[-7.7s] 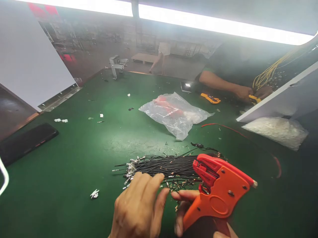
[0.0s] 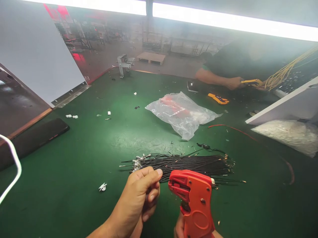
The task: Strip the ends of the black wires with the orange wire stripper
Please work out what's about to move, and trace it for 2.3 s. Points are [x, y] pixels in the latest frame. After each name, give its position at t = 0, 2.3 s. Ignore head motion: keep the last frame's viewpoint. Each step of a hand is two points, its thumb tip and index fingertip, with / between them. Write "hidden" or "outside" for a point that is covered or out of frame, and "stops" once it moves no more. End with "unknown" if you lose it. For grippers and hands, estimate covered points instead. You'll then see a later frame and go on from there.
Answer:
right hand: [175, 231]/outside [195, 209]/outside

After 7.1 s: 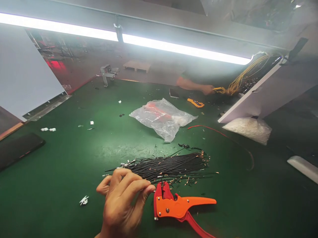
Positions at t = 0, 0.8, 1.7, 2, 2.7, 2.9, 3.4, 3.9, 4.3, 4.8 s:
small bunch of black wires: [144, 189] [140, 190] [140, 192] [137, 192] [139, 188] [141, 189] [142, 189] [144, 188] [144, 189] [141, 186]
left hand: [149, 182]/[149, 189] [140, 182]/[142, 186] [146, 189]/[157, 189] [144, 188]/[153, 193] [143, 186]/[153, 188] [145, 185]/[155, 185] [146, 185]/[155, 184] [148, 187]/[155, 195] [148, 185]/[156, 189] [145, 182]/[153, 183]

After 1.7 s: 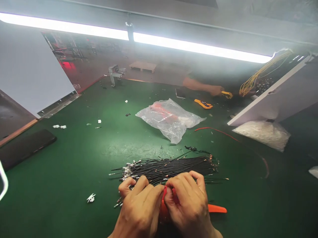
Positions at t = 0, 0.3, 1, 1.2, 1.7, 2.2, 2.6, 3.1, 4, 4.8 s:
orange wire stripper: [171, 206] [171, 206] [171, 206] [171, 206] [171, 206] [171, 206] [171, 206] [171, 206] [179, 192] [171, 196]
small bunch of black wires: [147, 194] [144, 193] [145, 190] [148, 191] [149, 191] [150, 191] [151, 192] [148, 188] [143, 198] [143, 202]
left hand: [153, 191]/[164, 193] [151, 190]/[160, 196] [150, 188]/[160, 190] [152, 187]/[162, 188] [153, 187]/[162, 187] [155, 189]/[162, 198] [155, 188]/[164, 193] [152, 184]/[161, 186] [147, 191]/[149, 209] [152, 203]/[149, 224]
right hand: [172, 185]/[168, 192] [174, 181]/[169, 187] [168, 194]/[161, 184] [172, 190]/[164, 190] [170, 190]/[164, 195] [176, 186]/[172, 193] [177, 182]/[171, 190] [208, 234]/[193, 196] [182, 231]/[165, 201] [178, 233]/[157, 229]

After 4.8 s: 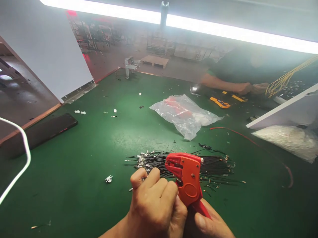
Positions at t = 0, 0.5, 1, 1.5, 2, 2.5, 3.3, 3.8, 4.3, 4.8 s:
orange wire stripper: [190, 187] [191, 186] [189, 187] [189, 189] [195, 188] [202, 183] [222, 177] [219, 171] [219, 174] [219, 178]
small bunch of black wires: [161, 188] [162, 188] [162, 188] [163, 189] [165, 187] [167, 183] [167, 177] [171, 175] [170, 176] [168, 175]
left hand: [171, 191]/[169, 209] [171, 192]/[171, 211] [172, 190]/[172, 210] [173, 191]/[172, 212] [175, 193]/[175, 211] [172, 182]/[180, 191] [169, 176]/[179, 177] [183, 175]/[180, 182] [184, 176]/[181, 180] [174, 168]/[172, 178]
right hand: [200, 222]/[174, 216] [197, 217]/[182, 219] [198, 219]/[182, 226] [194, 217]/[182, 223] [198, 215]/[184, 227] [205, 205]/[190, 216] [221, 207]/[195, 183] [223, 193]/[195, 178] [223, 200]/[194, 182] [223, 212]/[190, 183]

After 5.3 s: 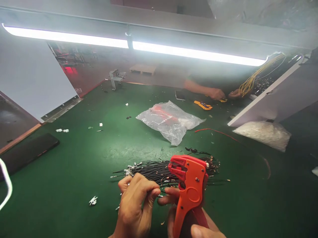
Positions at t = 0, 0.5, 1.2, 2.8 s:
orange wire stripper: [192, 192] [186, 196] [184, 196] hidden
small bunch of black wires: [149, 193] [150, 193] [151, 190] [143, 181]
left hand: [153, 188]/[159, 194] [152, 188]/[159, 197] [160, 187]/[162, 194] [143, 174]/[144, 175]
right hand: [196, 233]/[171, 191] [192, 235]/[164, 192] [186, 237]/[158, 207] unknown

